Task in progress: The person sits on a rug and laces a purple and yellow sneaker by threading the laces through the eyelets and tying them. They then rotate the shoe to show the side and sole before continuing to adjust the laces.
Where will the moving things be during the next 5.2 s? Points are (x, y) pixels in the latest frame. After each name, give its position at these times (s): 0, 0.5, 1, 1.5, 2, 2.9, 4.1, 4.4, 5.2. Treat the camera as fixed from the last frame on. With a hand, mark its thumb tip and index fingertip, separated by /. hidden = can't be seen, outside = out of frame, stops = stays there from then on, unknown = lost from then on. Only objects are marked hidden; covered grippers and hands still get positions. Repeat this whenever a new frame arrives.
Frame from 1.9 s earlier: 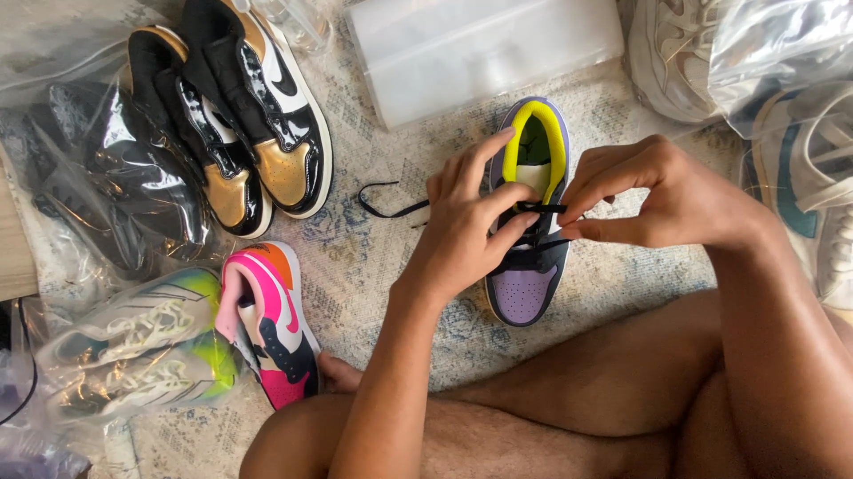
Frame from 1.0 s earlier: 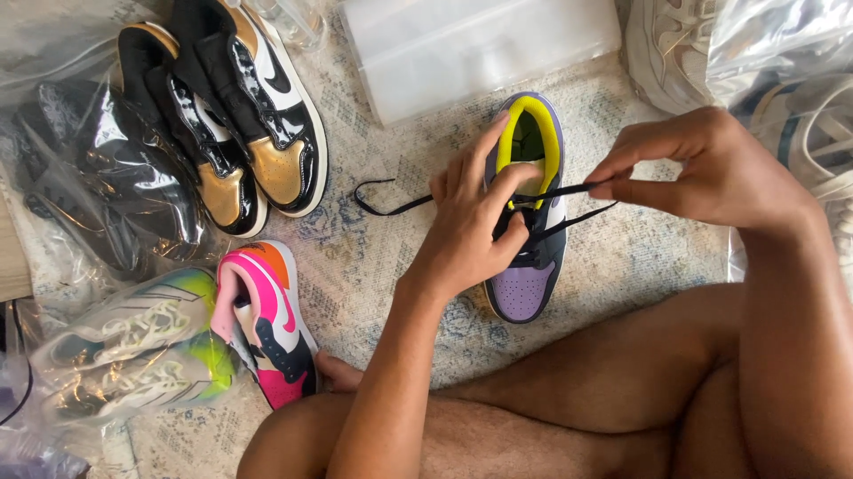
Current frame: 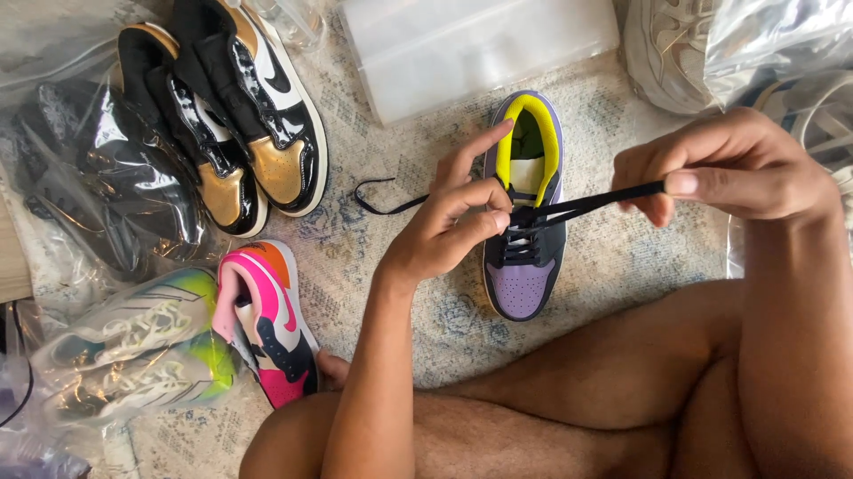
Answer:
black shoelace: (530, 221) (534, 225) (518, 233) (530, 224) (521, 221) (516, 222) (530, 229) (530, 218) (536, 236)
left hand: (509, 225)/(503, 232) (531, 238)/(531, 240) (462, 268)/(457, 276) (548, 229)/(535, 220) (484, 239)/(465, 246) (533, 230)/(519, 195) (540, 186)/(529, 198) (556, 196)/(546, 185) (532, 195)/(536, 183)
right hand: (677, 186)/(668, 215) (623, 214)/(619, 230) (622, 213)/(605, 218) (579, 228)/(557, 231) (592, 205)/(574, 202) (588, 210)/(569, 197) (549, 178)/(550, 196) (565, 169)/(560, 179) (574, 217)/(571, 222)

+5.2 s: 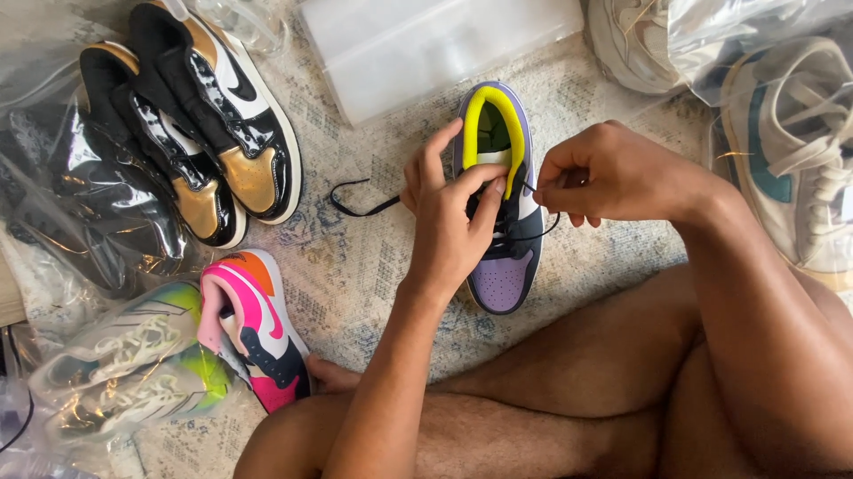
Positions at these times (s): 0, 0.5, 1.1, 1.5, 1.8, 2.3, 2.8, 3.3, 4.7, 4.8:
black shoelace: (512, 229) (512, 229) (512, 228) (512, 224) (512, 225) (504, 215) (497, 212) stops
left hand: (504, 187)/(508, 175) (504, 190)/(511, 175) (506, 193)/(506, 176) (507, 188)/(504, 183) (505, 182)/(501, 180) (488, 180)/(489, 177) (466, 169)/(465, 164) (409, 152)/(411, 139) (494, 181)/(491, 161) (493, 182)/(494, 160)
right hand: (548, 207)/(546, 211) (545, 193)/(543, 196) (540, 190)/(534, 184) (546, 173)/(548, 167) (548, 172)/(521, 163) (548, 174)/(520, 160) (542, 178)/(521, 157) (539, 167)/(521, 157) (517, 223)/(512, 199) (512, 210)/(515, 198)

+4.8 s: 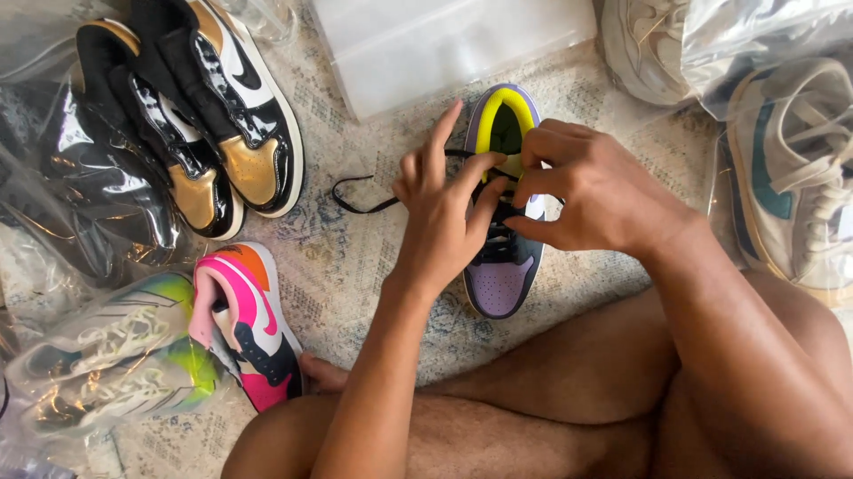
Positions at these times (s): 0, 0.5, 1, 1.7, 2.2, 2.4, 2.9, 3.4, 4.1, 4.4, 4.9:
black shoelace: (500, 216) (506, 214) (494, 203) (493, 200) (500, 228) (500, 228) (501, 221) (503, 233) (433, 225) stops
left hand: (500, 184)/(502, 162) (499, 187)/(492, 181) (445, 162)/(441, 162) (403, 156)/(400, 156) (465, 341)/(492, 306) (480, 206)/(470, 199) (504, 199)/(483, 180) (496, 218)/(491, 222) (511, 217)/(476, 181) (554, 211)/(471, 140) (540, 213)/(471, 148)
right hand: (520, 212)/(523, 201) (539, 209)/(532, 207) (545, 210)/(532, 198) (532, 182)/(517, 159) (510, 194)/(507, 192) (499, 192)/(513, 189) (517, 205)/(545, 207) (529, 223)/(540, 226) (543, 149)/(541, 145) (524, 157)/(539, 163) (516, 167)/(528, 178)

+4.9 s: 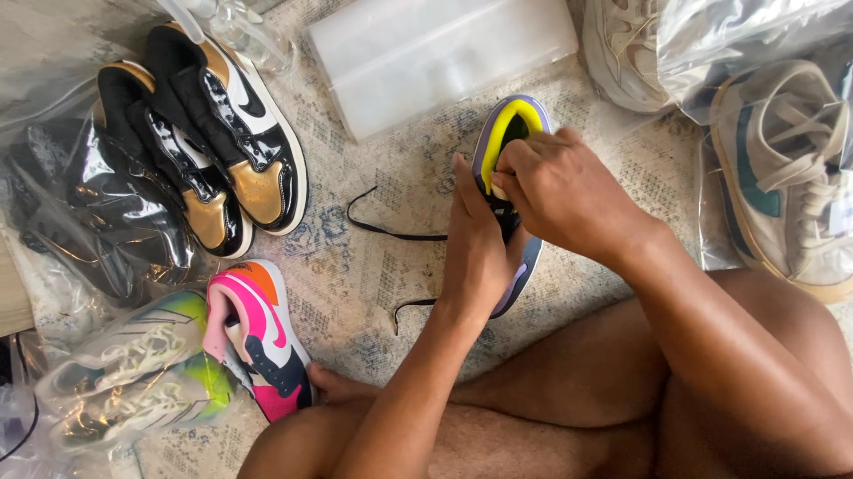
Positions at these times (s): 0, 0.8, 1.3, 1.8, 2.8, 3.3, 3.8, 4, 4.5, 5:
left hand: (530, 220)/(460, 161) (544, 221)/(467, 157) (543, 222)/(475, 157) (534, 220)/(475, 154) (510, 229)/(481, 153) (502, 213)/(480, 153) (497, 212)/(478, 161) (496, 212)/(477, 163) (498, 223)/(481, 162) (498, 224)/(478, 155)
right hand: (502, 177)/(515, 187) (509, 181)/(503, 178) (517, 192)/(508, 185) (507, 207)/(505, 175) (501, 193)/(496, 171) (494, 196)/(497, 176) (492, 188)/(495, 176) stops

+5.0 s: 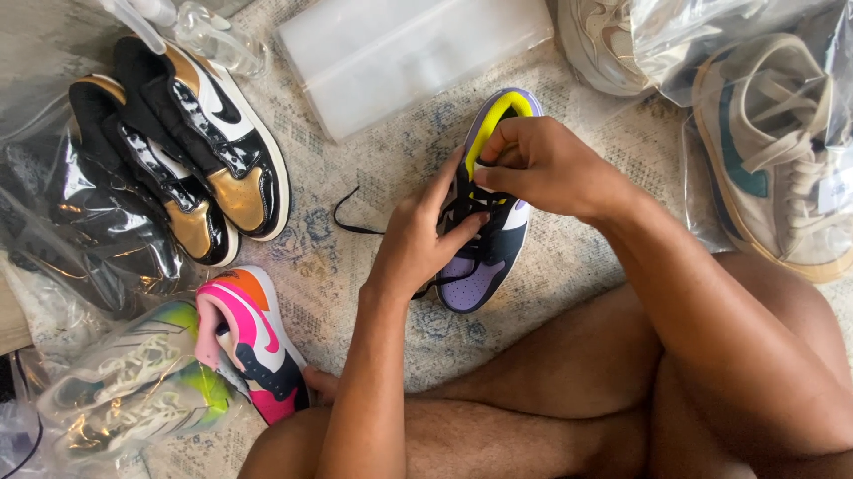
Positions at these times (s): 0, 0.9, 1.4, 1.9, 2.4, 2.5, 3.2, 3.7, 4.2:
left hand: (484, 217)/(460, 149) (482, 222)/(464, 152) (526, 244)/(456, 152) (512, 207)/(451, 158) (511, 208)/(453, 160) (513, 209)/(454, 158) (513, 206)/(457, 158) (522, 215)/(490, 160) (512, 218)/(469, 184)
right hand: (481, 180)/(476, 164) (495, 183)/(486, 172) (486, 180)/(477, 142) (488, 168)/(476, 139) (504, 147)/(485, 115) (500, 150)/(480, 114) (535, 100)/(528, 79) (512, 165)/(528, 96) (484, 175)/(498, 179)

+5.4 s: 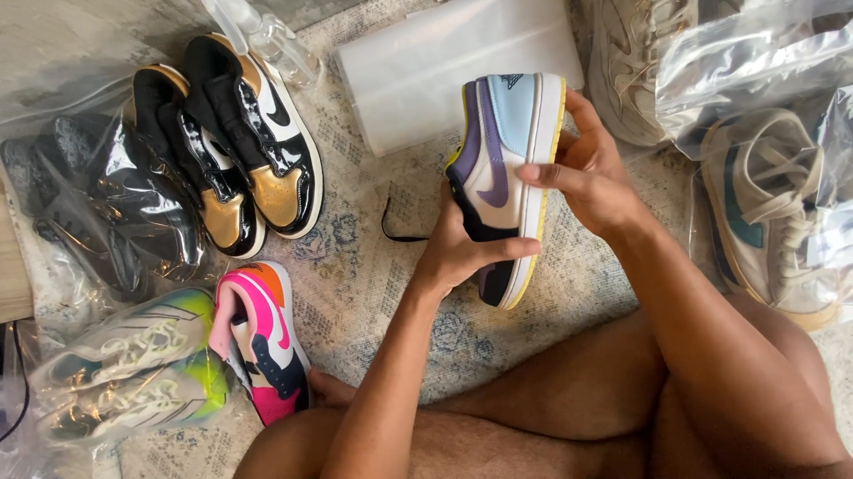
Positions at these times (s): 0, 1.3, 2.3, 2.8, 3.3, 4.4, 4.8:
left hand: (526, 249)/(491, 156) (524, 252)/(474, 147) (528, 248)/(469, 146) (529, 247)/(459, 143) (528, 244)/(455, 144) (509, 217)/(472, 145) (491, 194)/(484, 159)
right hand: (529, 178)/(542, 90) (558, 165)/(549, 110) (560, 166)/(552, 105) (566, 160)/(558, 112) (567, 149)/(567, 103) (539, 173)/(549, 95) (530, 185)/(541, 96)

